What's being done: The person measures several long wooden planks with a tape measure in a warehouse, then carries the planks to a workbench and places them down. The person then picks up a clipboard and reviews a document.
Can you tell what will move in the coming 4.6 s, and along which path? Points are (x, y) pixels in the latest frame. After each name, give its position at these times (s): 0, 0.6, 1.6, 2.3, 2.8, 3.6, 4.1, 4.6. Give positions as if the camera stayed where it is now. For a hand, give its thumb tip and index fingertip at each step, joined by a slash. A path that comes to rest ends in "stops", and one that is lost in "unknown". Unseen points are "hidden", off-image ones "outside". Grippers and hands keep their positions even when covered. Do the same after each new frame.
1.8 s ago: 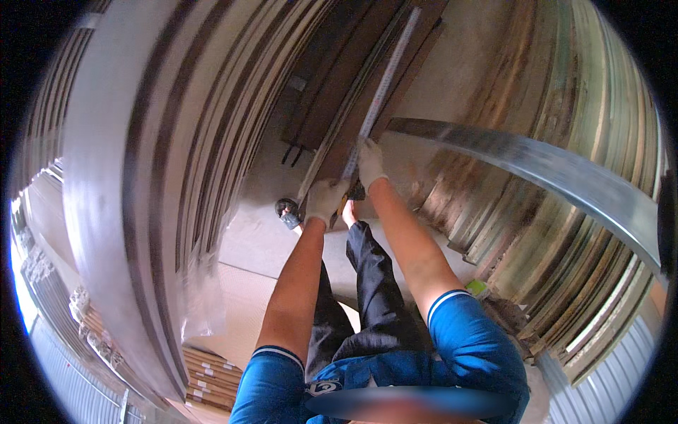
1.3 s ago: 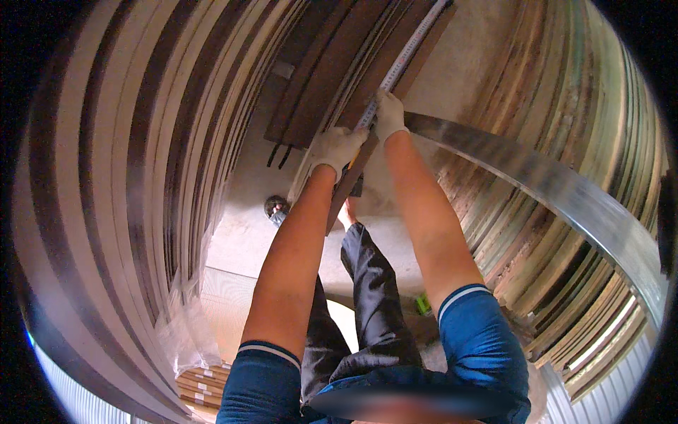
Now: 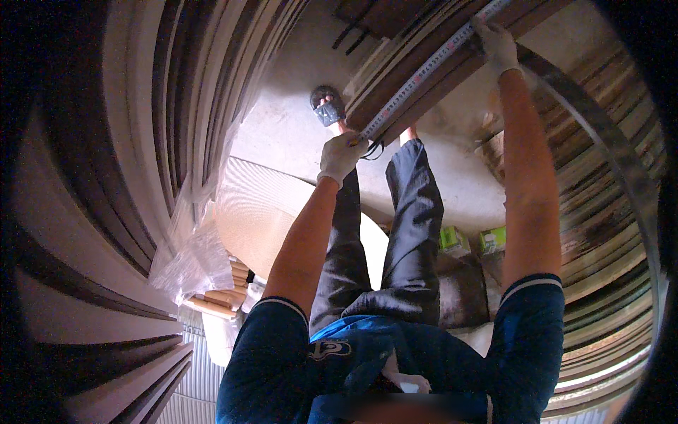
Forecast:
yellow and black tape measure: (353, 146) (351, 142) (349, 139) (345, 141) (347, 140) (359, 130) (355, 128) (353, 129)
left hand: (364, 142)/(358, 137) (363, 140)/(358, 137) (361, 139)/(355, 134) (360, 138)/(352, 137) (358, 137)/(354, 133) (363, 124)/(363, 118) (364, 117)/(362, 120) (358, 122)/(359, 120)
right hand: (474, 17)/(479, 25) (470, 15)/(478, 26) (469, 14)/(476, 32) (468, 13)/(474, 29) (466, 15)/(475, 27) (473, 10)/(485, 18) (461, 53)/(473, 47) (454, 88)/(458, 94)

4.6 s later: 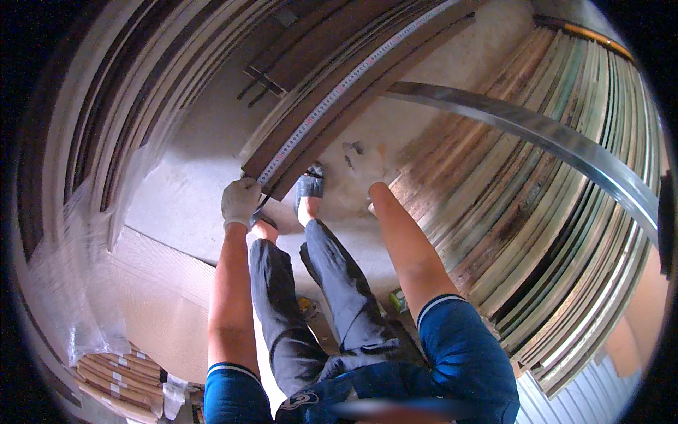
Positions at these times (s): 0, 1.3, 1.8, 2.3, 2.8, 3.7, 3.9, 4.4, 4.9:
yellow and black tape measure: (250, 195) (249, 191) (251, 192) (252, 191) (252, 192) (264, 195) (281, 213) (309, 330) (340, 379)
left hand: (255, 186)/(256, 186) (255, 181)/(255, 180) (254, 180)/(253, 179) (254, 177)/(254, 178) (252, 173)/(252, 178) (270, 183)/(267, 188) (290, 199)/(289, 200) (309, 302)/(307, 292) (356, 385)/(313, 340)
right hand: (345, 147)/(350, 153) (344, 166)/(348, 174) (339, 167)/(341, 174) (337, 168)/(340, 174) (335, 171)/(338, 176) (329, 156)/(324, 151) (366, 139)/(351, 131) (431, 231)/(393, 237) (424, 321)/(386, 319)

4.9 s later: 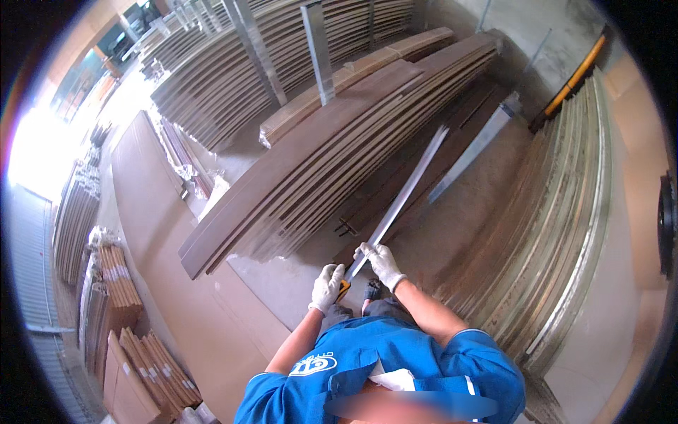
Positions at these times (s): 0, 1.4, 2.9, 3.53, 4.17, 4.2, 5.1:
yellow and black tape measure: (341, 288) (309, 314) (226, 307) (220, 259) (258, 216) (258, 215) (189, 289)
left hand: (342, 267)/(337, 267) (320, 312)/(320, 307) (237, 296)/(238, 297) (228, 249)/(227, 253) (268, 189)/(264, 200) (269, 187)/(264, 199) (189, 270)/(192, 272)
right hand: (361, 245)/(356, 254) (341, 265)/(336, 275) (290, 212)/(288, 222) (353, 115)/(348, 122) (350, 115)/(343, 124) (351, 113)/(344, 122) (361, 110)/(357, 114)

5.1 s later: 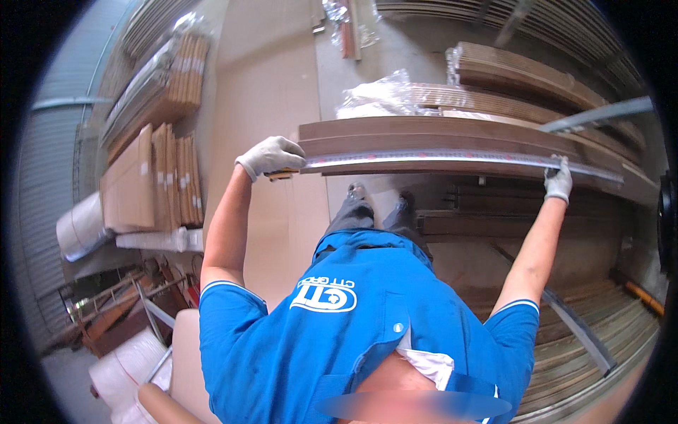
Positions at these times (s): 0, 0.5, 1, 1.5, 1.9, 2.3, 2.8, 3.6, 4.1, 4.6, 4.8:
yellow and black tape measure: (282, 172) (288, 167) (283, 166) (285, 165) (319, 179) (362, 182) (350, 176) (281, 159) (270, 184) (309, 229) (315, 233)
pair of long brown wooden planks: (471, 143) (471, 143) (471, 143) (471, 143) (471, 143) (471, 143) (471, 143) (460, 134) (477, 140) (484, 219) (474, 227)
left hand: (302, 163)/(301, 162) (298, 161)/(299, 159) (300, 159)/(301, 157) (301, 159)/(298, 163) (338, 175)/(335, 176) (378, 173)/(380, 152) (361, 165)/(366, 143) (282, 137)/(292, 147) (265, 155)/(279, 164) (313, 205)/(317, 219) (320, 214)/(327, 230)
right hand: (567, 157)/(561, 154) (552, 163)/(543, 169) (539, 175)/(531, 179) (522, 172)/(510, 176) (502, 157)/(493, 153) (452, 150)/(440, 147) (400, 172)/(405, 171) (464, 160)/(465, 164) (496, 165)/(496, 157) (502, 239)/(501, 233) (484, 241)/(484, 239)

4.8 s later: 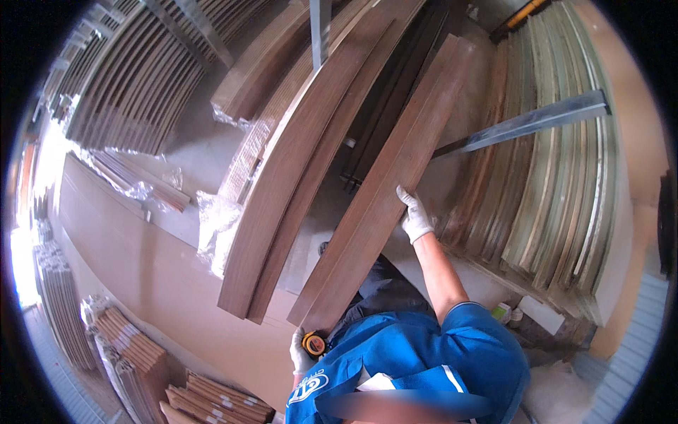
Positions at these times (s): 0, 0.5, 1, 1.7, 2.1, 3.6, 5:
yellow and black tape measure: (314, 343) (331, 305) (341, 263) (341, 236) (345, 229) (364, 237) (425, 239)
pair of long brown wooden planks: (386, 180) (373, 165) (374, 155) (368, 154) (372, 150) (399, 116) (399, 116)
left hand: (299, 330)/(317, 331) (315, 295)/(322, 293) (325, 254)/(332, 252) (331, 226)/(334, 227) (337, 218)/(340, 220) (356, 225)/(362, 224) (421, 233)/(418, 231)
right hand: (399, 186)/(399, 181) (382, 171)/(379, 169) (386, 144)/(380, 145) (401, 175)/(404, 173) (403, 187)/(410, 183) (397, 175)/(403, 176) (426, 253)/(420, 227)

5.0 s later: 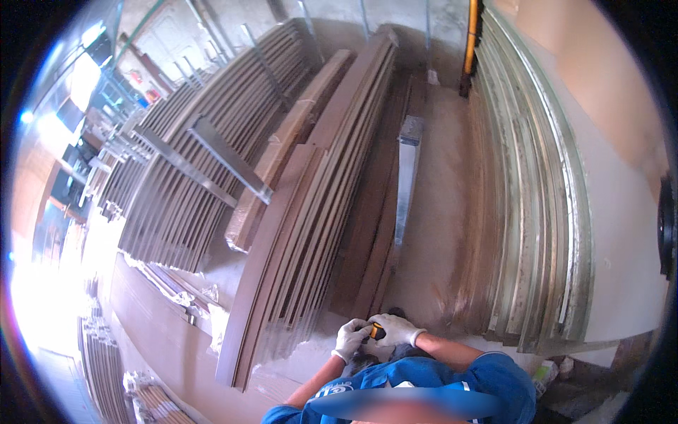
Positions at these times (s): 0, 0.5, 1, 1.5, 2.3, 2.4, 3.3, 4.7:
yellow and black tape measure: (375, 332) (365, 334) (343, 343) (325, 351) (298, 342) (294, 344) (312, 359) (309, 364)
left hand: (370, 327)/(369, 326) (361, 337)/(360, 330) (336, 346)/(328, 326) (328, 354)/(332, 335) (312, 359)/(294, 326) (311, 360)/(295, 326) (322, 380)/(307, 334) (320, 377)/(320, 346)
right hand: (374, 344)/(371, 322) (363, 348)/(361, 322) (338, 357)/(336, 333) (326, 363)/(321, 347) (311, 355)/(309, 339) (307, 357)/(304, 344) (316, 355)/(319, 346) (313, 349)/(315, 343)

